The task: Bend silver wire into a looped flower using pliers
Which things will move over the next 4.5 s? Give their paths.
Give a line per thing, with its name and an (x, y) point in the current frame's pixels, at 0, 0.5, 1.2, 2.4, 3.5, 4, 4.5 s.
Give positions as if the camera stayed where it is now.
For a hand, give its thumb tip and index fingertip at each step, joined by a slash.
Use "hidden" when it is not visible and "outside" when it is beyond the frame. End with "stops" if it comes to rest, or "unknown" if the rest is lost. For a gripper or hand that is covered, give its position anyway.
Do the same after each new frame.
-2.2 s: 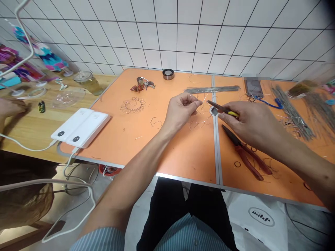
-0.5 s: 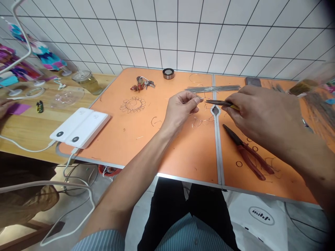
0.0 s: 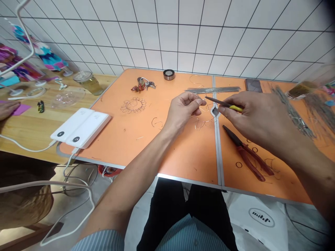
yellow-handled pliers: (226, 105) (217, 104) (229, 105) (219, 102) (217, 106) stops
large looped silver wire flower: (206, 112) (205, 111) (207, 111) (208, 112) (206, 116) (209, 117) (209, 118)
left hand: (206, 97)/(199, 103) (205, 97)/(202, 99) (207, 95)/(202, 98) (212, 97)/(206, 100) (210, 108)/(204, 103) (213, 112)/(206, 104) (213, 113)/(207, 106)
right hand: (223, 106)/(220, 109) (214, 104)/(209, 113) (222, 106)/(239, 119) (217, 101)/(239, 117) (221, 106)/(243, 120) (219, 106)/(242, 122) (217, 107)/(243, 122)

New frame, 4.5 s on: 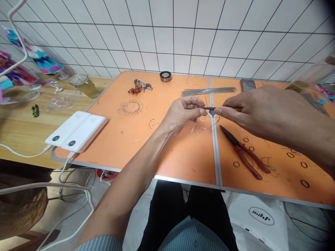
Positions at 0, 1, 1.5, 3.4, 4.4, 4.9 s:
yellow-handled pliers: (212, 109) (218, 105) (214, 105) (215, 97) stops
left hand: (209, 114)/(203, 107) (205, 104)/(200, 103) (205, 102)/(201, 105) (200, 100)/(198, 102) (198, 97)/(197, 101) (198, 97)/(197, 102)
right hand: (213, 107)/(239, 122) (210, 107)/(213, 110) (208, 110)/(210, 110) (237, 87)/(249, 99) (240, 83)/(234, 99) (241, 83)/(235, 99)

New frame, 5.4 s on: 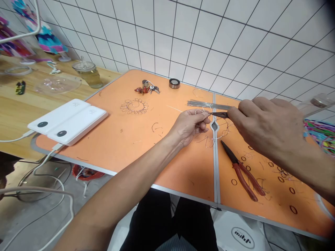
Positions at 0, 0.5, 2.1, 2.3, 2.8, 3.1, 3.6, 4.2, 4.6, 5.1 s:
yellow-handled pliers: (224, 115) (246, 115) (231, 119) (235, 151) (219, 161) stops
large looped silver wire flower: (215, 128) (210, 122) (206, 121) (202, 120) (207, 129) (214, 139) (214, 137) (209, 136) stops
left hand: (209, 112)/(207, 117) (206, 109)/(207, 111) (203, 108)/(203, 110) (198, 105)/(198, 107) (201, 114)/(204, 114) (211, 124)/(211, 125) (213, 129)/(213, 128) (206, 124)/(210, 126) (207, 123)/(210, 124) (210, 125)/(208, 125)
right hand: (250, 111)/(242, 122) (241, 114)/(234, 112) (221, 119)/(219, 116) (227, 150)/(227, 150) (234, 133)/(231, 134) (226, 117)/(215, 125) (219, 132)/(218, 123) (217, 129)/(219, 125) (211, 131)/(212, 131) (211, 132)/(212, 132)

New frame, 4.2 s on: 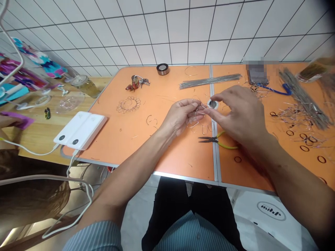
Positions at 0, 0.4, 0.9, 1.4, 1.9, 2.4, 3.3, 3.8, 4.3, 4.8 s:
large looped silver wire flower: (200, 116) (199, 116) (199, 117) (200, 115) (200, 116) (192, 112) (189, 125) (188, 126) (188, 124) (191, 124)
left hand: (198, 103)/(200, 104) (198, 102)/(199, 103) (200, 103)/(197, 104) (199, 105)/(196, 103) (199, 105)/(197, 102) (182, 99)/(181, 96) (182, 112)/(179, 106) (180, 115)/(178, 107) (172, 116)/(174, 110) (179, 137)/(182, 133)
right hand: (208, 106)/(210, 101) (203, 109)/(207, 110) (203, 111)/(206, 111) (217, 102)/(217, 101) (221, 103)/(216, 106) (207, 110)/(206, 107) (201, 121)/(199, 113) (202, 119)/(196, 111) unknown

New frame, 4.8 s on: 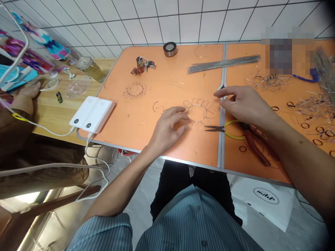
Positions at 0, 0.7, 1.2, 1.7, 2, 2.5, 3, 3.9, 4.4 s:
left hand: (186, 125)/(189, 121) (190, 122)/(195, 125) (190, 119)/(194, 122) (172, 114)/(177, 114) (164, 107)/(167, 106) (169, 97)/(172, 98) (192, 111)/(191, 113) (188, 109)/(190, 113) (185, 107)/(188, 110)
right hand: (221, 104)/(212, 98) (226, 105)/(216, 100) (226, 106)/(216, 102) (227, 106)/(216, 102) (227, 106)/(217, 102) (228, 104)/(219, 102) (221, 105)/(210, 105) (220, 108)/(207, 104) (222, 105)/(211, 102)

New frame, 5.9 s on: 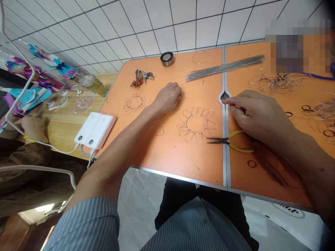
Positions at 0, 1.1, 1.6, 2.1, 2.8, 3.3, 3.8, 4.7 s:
short thin wire piece: hidden (176, 92) (179, 93) (180, 93) (184, 92) (181, 93) (180, 91) (172, 91)
left hand: (178, 98)/(178, 98) (166, 95)/(170, 96) (173, 101)/(174, 101) (173, 101)/(177, 102) (173, 105)/(180, 101) (173, 103)/(179, 100) (171, 105)/(179, 100) (165, 101)/(171, 102)
right hand: (235, 104)/(221, 103) (233, 105)/(223, 101) (233, 106)/(223, 103) (233, 106)/(223, 103) (233, 106)/(223, 103) (232, 106)/(222, 104) (230, 105)/(223, 103) (180, 93)/(177, 89)

